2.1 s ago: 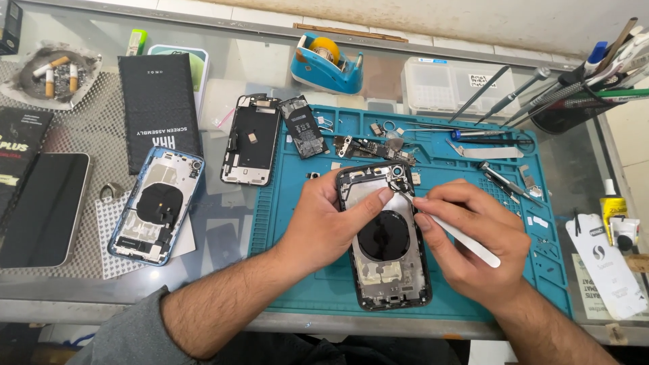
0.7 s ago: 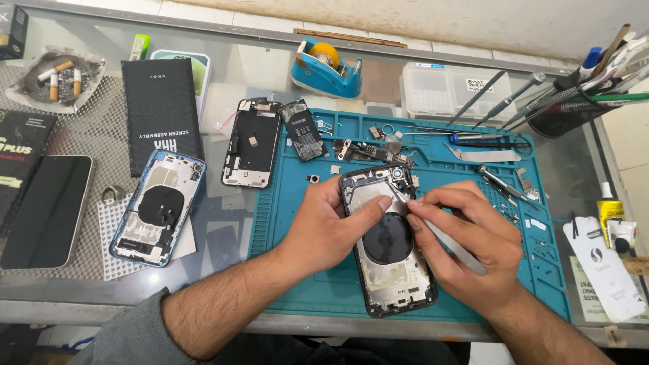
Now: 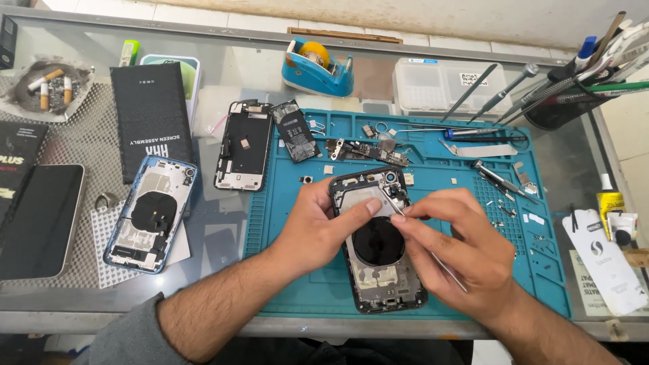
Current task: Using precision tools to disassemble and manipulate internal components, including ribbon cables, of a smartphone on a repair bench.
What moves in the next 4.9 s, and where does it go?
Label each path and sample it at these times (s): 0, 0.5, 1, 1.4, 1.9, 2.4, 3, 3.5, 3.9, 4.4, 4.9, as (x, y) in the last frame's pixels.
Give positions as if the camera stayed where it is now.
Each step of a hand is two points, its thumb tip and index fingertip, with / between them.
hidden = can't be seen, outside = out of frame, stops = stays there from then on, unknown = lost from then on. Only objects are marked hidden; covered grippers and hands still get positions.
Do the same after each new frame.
left hand: (375, 202)/(379, 197) (377, 207)/(382, 196) (377, 206)/(384, 196) (377, 205)/(385, 193) (377, 204)/(382, 195) (378, 203)/(384, 195) (378, 205)/(382, 197) (378, 205)/(381, 198) (379, 206)/(384, 195) (369, 217)/(377, 204) (369, 217)/(378, 201)
right hand: (404, 227)/(397, 219) (399, 241)/(400, 225) (403, 235)/(400, 224) (405, 233)/(398, 224) (396, 229)/(403, 222) (397, 226)/(403, 218) (395, 227)/(401, 217) stops

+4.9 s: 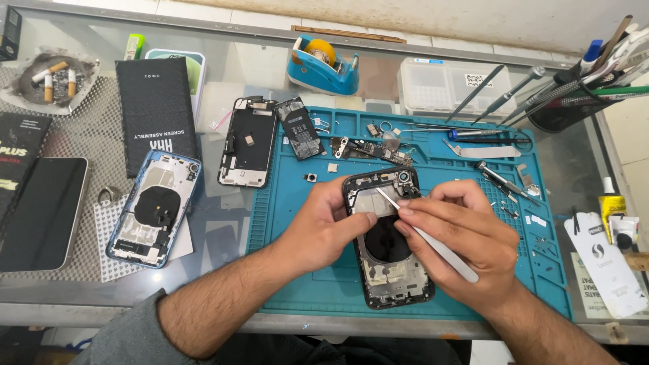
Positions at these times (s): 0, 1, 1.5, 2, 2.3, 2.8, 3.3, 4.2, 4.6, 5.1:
black phone housing: (387, 238) (383, 231) (370, 220) (372, 223) (372, 224) (372, 222) (373, 223) (373, 226) (372, 230) (369, 232)
metal tweezers: (429, 237) (423, 239) (460, 225) (444, 215) (431, 218) (433, 223) (424, 237) (464, 221) (446, 219) (422, 231)
left hand: (374, 215)/(383, 200) (369, 212)/(377, 206) (374, 192)/(374, 198) (379, 192)/(384, 187) (384, 195)/(386, 178) (382, 197)/(386, 178) (374, 209)/(380, 175) (384, 205)/(377, 173) (378, 198)/(368, 169) (376, 198)/(366, 169)
right hand: (397, 224)/(403, 213) (393, 227)/(396, 216) (428, 208)/(436, 198) (397, 213)/(419, 186) (398, 203)/(406, 194) (405, 205)/(409, 202) (397, 215)/(399, 215) (461, 211)/(434, 181) (422, 204)/(429, 193) (400, 220)/(406, 211)

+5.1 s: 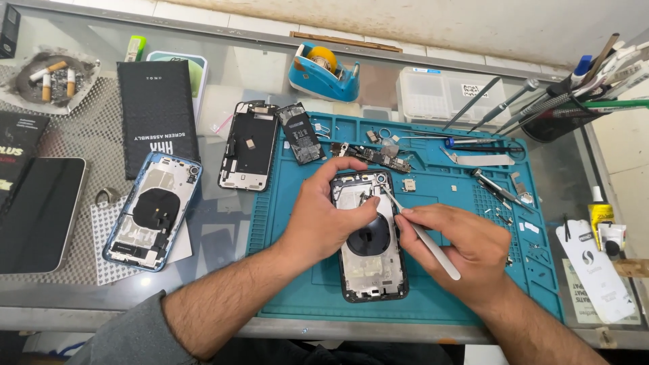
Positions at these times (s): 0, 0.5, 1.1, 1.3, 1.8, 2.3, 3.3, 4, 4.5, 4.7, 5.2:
metal tweezers: (422, 234) (412, 231) (409, 231) (409, 231) (408, 232) (408, 231) (413, 234) (414, 238) stops
right hand: (400, 224)/(406, 214) (391, 223)/(397, 213) (389, 223)/(392, 214) (387, 222)/(391, 213) (388, 223)/(389, 214) (388, 223)/(391, 212) (393, 222)/(399, 212) (395, 223)/(396, 217) stops

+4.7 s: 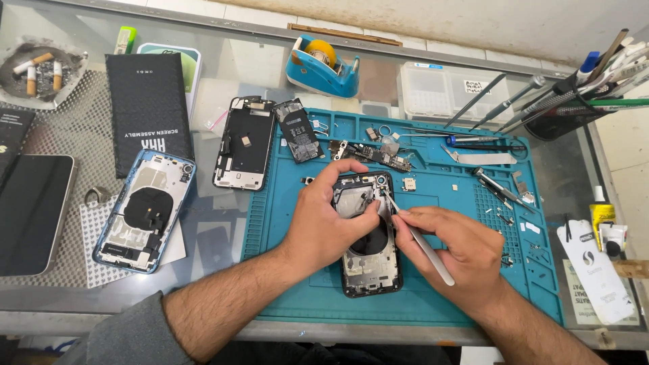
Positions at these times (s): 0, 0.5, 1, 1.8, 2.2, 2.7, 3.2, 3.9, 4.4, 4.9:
metal tweezers: (420, 240) (418, 243) (438, 239) (448, 234) (446, 232) (456, 225) (456, 223) (455, 220) (442, 236) (450, 229)
right hand: (398, 223)/(403, 216) (397, 226)/(401, 220) (412, 222)/(420, 205) (414, 219)/(422, 214) (414, 218)/(421, 213) (419, 212)/(428, 212) (421, 210)/(430, 211) (421, 208)/(429, 208) (411, 218)/(419, 216) (416, 215)/(424, 214)

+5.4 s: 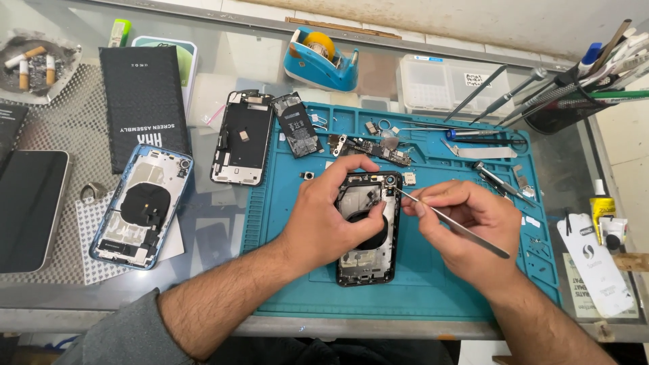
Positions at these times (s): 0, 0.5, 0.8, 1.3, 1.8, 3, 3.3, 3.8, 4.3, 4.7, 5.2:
metal tweezers: (451, 222) (458, 214) (459, 212) (455, 222) (458, 210) (459, 209) (456, 219) (459, 207) (458, 215) (459, 207) (460, 204)
right hand: (417, 210)/(427, 208) (424, 204)/(432, 204) (425, 203)/(432, 202) (418, 208)/(428, 208) (426, 201)/(431, 201) (426, 200)/(432, 201) (421, 206)/(431, 208) (427, 199)/(434, 201) (423, 204)/(431, 206) (427, 198)/(433, 200) (427, 196)/(434, 196)

